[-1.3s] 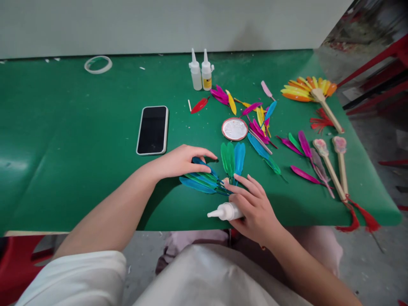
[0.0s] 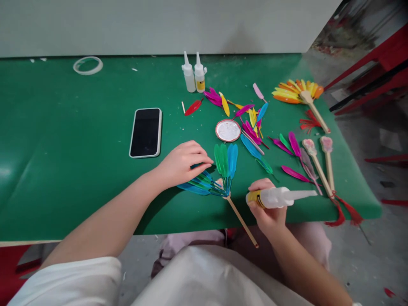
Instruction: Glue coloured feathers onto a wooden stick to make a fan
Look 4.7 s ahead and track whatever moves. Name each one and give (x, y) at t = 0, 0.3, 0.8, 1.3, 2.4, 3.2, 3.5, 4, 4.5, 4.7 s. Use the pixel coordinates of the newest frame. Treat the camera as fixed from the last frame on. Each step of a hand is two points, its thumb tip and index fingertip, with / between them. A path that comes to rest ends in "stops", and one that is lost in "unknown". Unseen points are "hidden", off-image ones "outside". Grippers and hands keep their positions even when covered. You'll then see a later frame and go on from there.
white glue bottle with yellow label: (274, 198) (317, 169) (266, 164) (282, 175) (268, 198) (241, 214) (246, 212) (247, 219) (240, 223) (239, 222)
blue feather: (251, 147) (251, 147) (251, 148) (246, 146) (218, 157) (220, 161) stops
left hand: (210, 165)/(212, 163) (231, 213)/(235, 212) (243, 229)/(245, 225) (231, 173)/(234, 165) (223, 154)/(226, 133) (222, 158)/(229, 136) stops
right hand: (248, 197)/(251, 191) (289, 164)/(297, 162) (264, 168)/(266, 163) (264, 169)/(277, 165) (245, 182)/(252, 185) (233, 204)/(232, 205) (233, 205)/(236, 204) (234, 207)/(235, 205) (235, 207)/(232, 206) (235, 207)/(231, 206)

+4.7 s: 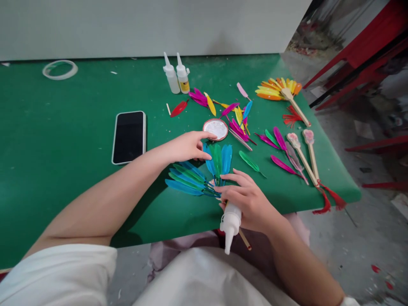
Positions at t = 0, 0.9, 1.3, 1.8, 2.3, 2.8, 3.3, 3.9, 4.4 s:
white glue bottle with yellow label: (231, 220) (230, 219) (232, 219) (233, 218) (262, 171) (288, 166) (276, 168) (281, 171) (270, 167)
blue feather: (209, 162) (209, 161) (209, 160) (209, 161) (228, 190) (226, 191) (244, 193) stops
left hand: (212, 159)/(217, 138) (217, 149)/(221, 133) (208, 153)/(215, 134) (211, 156)/(217, 135) (202, 202)/(226, 200) (218, 205)/(222, 204) (239, 213)/(248, 208) (243, 217)/(251, 214) (241, 215)/(251, 214)
right hand: (226, 205)/(223, 205) (225, 205)/(222, 203) (223, 205)/(221, 202) (222, 204)/(221, 201) (256, 174)/(256, 168) (280, 168)/(288, 158) (268, 152)/(270, 167) (275, 155)/(276, 162) (275, 163)/(269, 149)

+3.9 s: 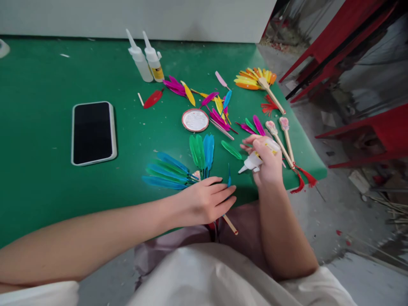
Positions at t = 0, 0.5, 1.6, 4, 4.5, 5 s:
white glue bottle with yellow label: (260, 156) (249, 152) (246, 166) hidden hidden (245, 125)
blue feather: (229, 181) (229, 181) (219, 181) (219, 181) (219, 181) (222, 176)
left hand: (228, 204)/(236, 201) (225, 203)/(235, 201) (175, 161)/(172, 162) (192, 158)/(191, 158) (219, 203)/(224, 200) (218, 201)/(225, 199)
right hand: (253, 140)/(255, 147) (253, 147)/(248, 135) (233, 164)/(229, 162) unknown

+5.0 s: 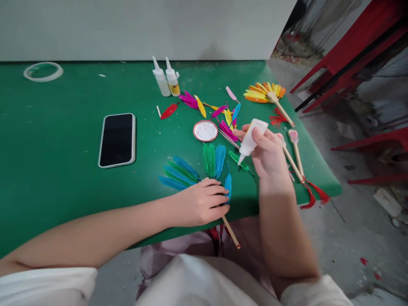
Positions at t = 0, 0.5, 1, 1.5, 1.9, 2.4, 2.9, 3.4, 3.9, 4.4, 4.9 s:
white glue bottle with yellow label: (252, 139) (260, 140) (275, 150) (307, 148) (310, 153) (311, 156) (323, 159) (328, 166) (313, 170) (327, 168) (353, 164)
blue feather: (228, 185) (230, 184) (232, 172) (235, 158) (239, 159) (238, 158) (238, 159) (238, 159) (237, 158) (237, 158) (227, 162)
left hand: (224, 210)/(230, 209) (224, 210)/(232, 206) (236, 195)/(242, 182) (235, 162)/(234, 152) (235, 164)/(232, 158) (233, 164)/(231, 158) (233, 164)/(230, 156) (233, 164)/(230, 156) (231, 164)/(230, 156) (231, 164)/(230, 155) (222, 169)/(221, 155)
right hand: (256, 125)/(247, 127) (263, 122)/(254, 132) (295, 132)/(271, 145) (348, 138)/(311, 138) (343, 146)/(308, 144) (332, 151)/(307, 148) (342, 154)/(322, 151) (341, 163)/(324, 154) (315, 167)/(315, 155) (318, 166)/(323, 154) (384, 158)/(339, 160)

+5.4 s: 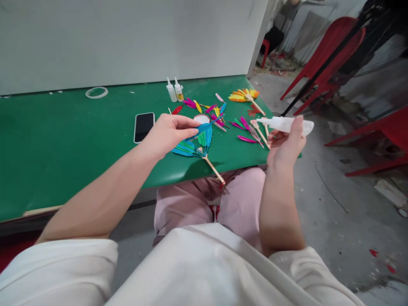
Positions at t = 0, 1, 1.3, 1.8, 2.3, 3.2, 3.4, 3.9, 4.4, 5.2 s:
white glue bottle with yellow label: (288, 125) (252, 116) (241, 118) (238, 118) (257, 115) (225, 136) (217, 143) (212, 150) (209, 153) (211, 157)
blue feather: (203, 128) (196, 127) (200, 129) (200, 126) (199, 128) (194, 133) (195, 133) (196, 134) stops
left hand: (202, 132)/(201, 125) (195, 131)/(195, 125) (198, 131)/(199, 128) (197, 130)/(199, 128) (194, 129)/(197, 128) (191, 131)/(195, 135) (192, 131)/(195, 135) (193, 131)/(196, 136) (192, 131)/(198, 135) (196, 132)/(198, 123)
right hand: (304, 114)/(281, 125) (259, 107)/(250, 112) (241, 110)/(241, 113) (235, 113)/(238, 113) (256, 109)/(259, 110) (214, 139)/(216, 137) (206, 149)/(207, 143) (202, 156)/(202, 149) (199, 158)/(200, 152) (202, 162)/(203, 155)

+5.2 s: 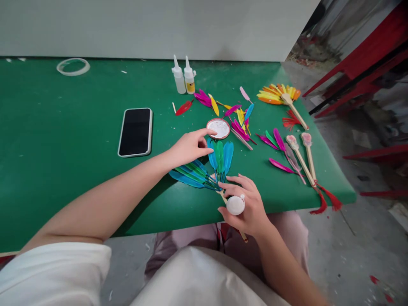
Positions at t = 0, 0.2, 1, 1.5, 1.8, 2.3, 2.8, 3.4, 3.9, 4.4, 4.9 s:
white glue bottle with yellow label: (236, 205) (235, 207) (232, 206) (234, 200) (235, 202) (231, 199) (232, 201) (232, 198) (232, 198) (234, 202) (225, 203)
left hand: (213, 151)/(217, 135) (213, 152)/(217, 138) (216, 148)/(219, 136) (219, 148)/(224, 132) (218, 154)/(224, 135) (215, 156)/(223, 136) (216, 158)/(220, 138) (214, 159)/(220, 139) (215, 157)/(221, 139) (212, 137)/(212, 131) (211, 164)/(219, 136)
right hand: (220, 211)/(224, 200) (218, 212)/(222, 201) (216, 212)/(221, 201) (219, 206)/(222, 197) (219, 208)/(223, 198) (218, 206)/(221, 196) (219, 203)/(218, 194) (218, 203)/(218, 193) (217, 204)/(217, 193) (219, 207)/(219, 196) (211, 210)/(213, 199)

